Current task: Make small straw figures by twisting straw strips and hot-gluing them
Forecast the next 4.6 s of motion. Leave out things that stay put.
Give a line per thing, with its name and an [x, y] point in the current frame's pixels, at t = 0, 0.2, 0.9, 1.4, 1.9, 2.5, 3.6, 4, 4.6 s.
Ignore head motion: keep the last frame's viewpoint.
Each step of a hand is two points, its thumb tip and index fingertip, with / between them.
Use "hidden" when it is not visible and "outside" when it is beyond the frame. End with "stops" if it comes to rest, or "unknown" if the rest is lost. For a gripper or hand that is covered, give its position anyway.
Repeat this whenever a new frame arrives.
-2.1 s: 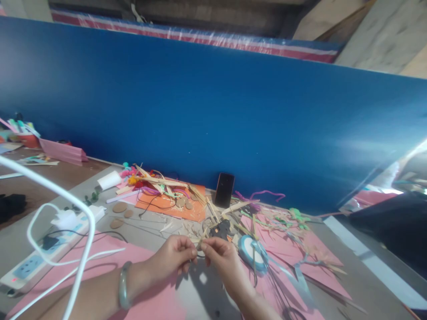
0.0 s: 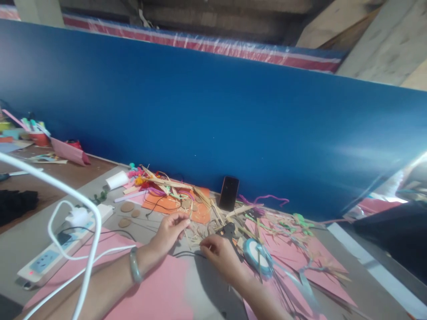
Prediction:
small straw figure: [190, 215] [190, 214] [190, 213] [191, 213] [192, 215] [193, 217] [200, 227] stops
left hand: [190, 220]/[189, 222] [190, 218]/[188, 220] [190, 217]/[189, 218] [189, 219]/[188, 220] [191, 220]/[189, 222] [192, 222]/[191, 225] [200, 231]/[201, 234] stops
right hand: [204, 246]/[200, 249] [195, 240]/[192, 244] [202, 226]/[203, 231] [209, 233]/[206, 234] [205, 237]/[204, 242] [202, 231]/[204, 237] stops

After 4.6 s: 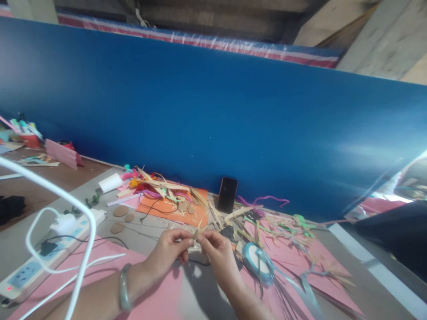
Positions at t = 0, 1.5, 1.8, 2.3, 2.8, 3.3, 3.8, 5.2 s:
small straw figure: [196, 234] [196, 235] [196, 236] [196, 236] [191, 226] [187, 217] [188, 217] [191, 222]
black hot glue gun: [227, 233] [227, 233] [227, 233] [227, 233] [225, 238] [222, 240] [230, 227] [213, 228]
short straw strip: [202, 230] [201, 231] [201, 230] [201, 229] [195, 221] [191, 213] [191, 213] [195, 217]
left hand: [195, 239]/[195, 242] [195, 239]/[192, 245] [194, 240]/[192, 245] [194, 240]/[192, 245] [189, 231]/[187, 234] [186, 223]/[184, 229] [187, 222]/[185, 229] [190, 226]/[188, 233]
right hand: [197, 234]/[199, 243] [196, 237]/[195, 243] [197, 236]/[196, 243] [197, 235]/[196, 243] [224, 235]/[225, 238] [235, 251]/[226, 233] [233, 235]/[230, 219] [211, 229]/[214, 231]

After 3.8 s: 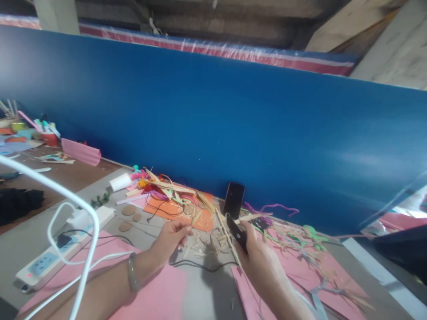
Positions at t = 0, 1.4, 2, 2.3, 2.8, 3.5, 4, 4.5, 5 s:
small straw figure: [194, 220] [197, 226] [198, 226] [198, 225] [198, 225] [197, 225] [195, 221] [197, 224] [201, 233]
black hot glue gun: [237, 233] [220, 233] [220, 232] [220, 233] [220, 233] [219, 233] [234, 228] [223, 238] [229, 235]
short straw strip: [197, 216] [202, 221] [202, 221] [202, 222] [202, 221] [201, 220] [199, 217] [201, 221] [206, 229]
left hand: [193, 226]/[191, 232] [197, 229]/[194, 237] [198, 230]/[194, 239] [197, 229]/[194, 239] [197, 228]/[195, 239] [197, 228]/[193, 238] [194, 225]/[191, 232] [194, 229]/[192, 235] [200, 239]/[198, 245]
right hand: [240, 242]/[236, 225] [218, 233]/[220, 236] [219, 232]/[220, 230] [218, 233]/[219, 231] [218, 233]/[220, 231] [217, 233]/[219, 232] [230, 232]/[230, 220] [232, 246]/[227, 232] [205, 239]/[201, 241]

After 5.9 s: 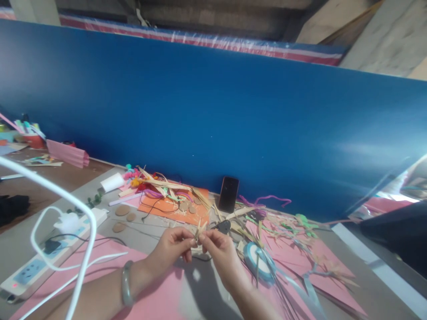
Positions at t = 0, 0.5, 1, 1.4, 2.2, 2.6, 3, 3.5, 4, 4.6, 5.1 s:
right hand: [199, 233]/[200, 245] [199, 234]/[202, 249] [198, 239]/[196, 240] [198, 239]/[195, 238] [190, 240]/[192, 248] [191, 240]/[193, 248] [192, 242]/[193, 250] [192, 244]/[192, 253] [191, 245]/[192, 254] [195, 242]/[194, 250] [194, 241]/[193, 249]

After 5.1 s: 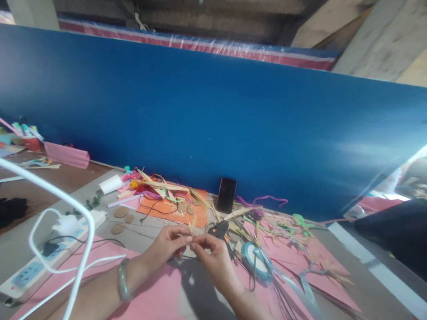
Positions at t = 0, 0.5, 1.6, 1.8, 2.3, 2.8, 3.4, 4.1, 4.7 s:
small straw figure: [192, 229] [192, 231] [197, 237] [197, 237] [180, 210] [175, 203] [167, 199] [169, 199] [179, 210]
left hand: [192, 237]/[191, 242] [193, 239]/[188, 244] [195, 242]/[193, 248] [195, 243]/[192, 250] [181, 215]/[179, 220] [175, 209]/[173, 214] [169, 203]/[167, 205] [171, 204]/[169, 208] [181, 215]/[178, 220]
right hand: [192, 242]/[191, 249] [191, 242]/[191, 251] [199, 235]/[197, 244] [198, 235]/[197, 245] [208, 225]/[206, 228] [206, 245]/[201, 248] [181, 229]/[175, 231] [178, 228]/[173, 231] [188, 223]/[189, 227]

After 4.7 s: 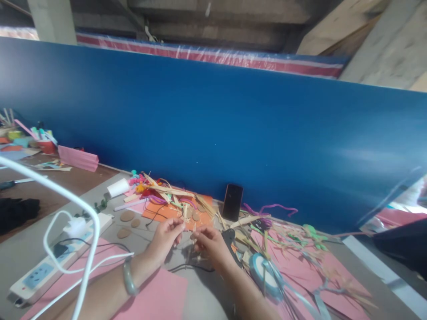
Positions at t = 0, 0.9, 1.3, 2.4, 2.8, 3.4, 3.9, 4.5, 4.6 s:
small straw figure: [185, 217] [191, 225] [192, 225] [196, 227] stops
left hand: [187, 222]/[184, 226] [194, 232]/[189, 235] [194, 232]/[190, 235] [195, 235]/[193, 234] [195, 234]/[194, 236] [195, 235]/[194, 236] [195, 235]/[194, 238] stops
right hand: [194, 231]/[195, 235] [195, 230]/[194, 227] [198, 227]/[198, 235] stops

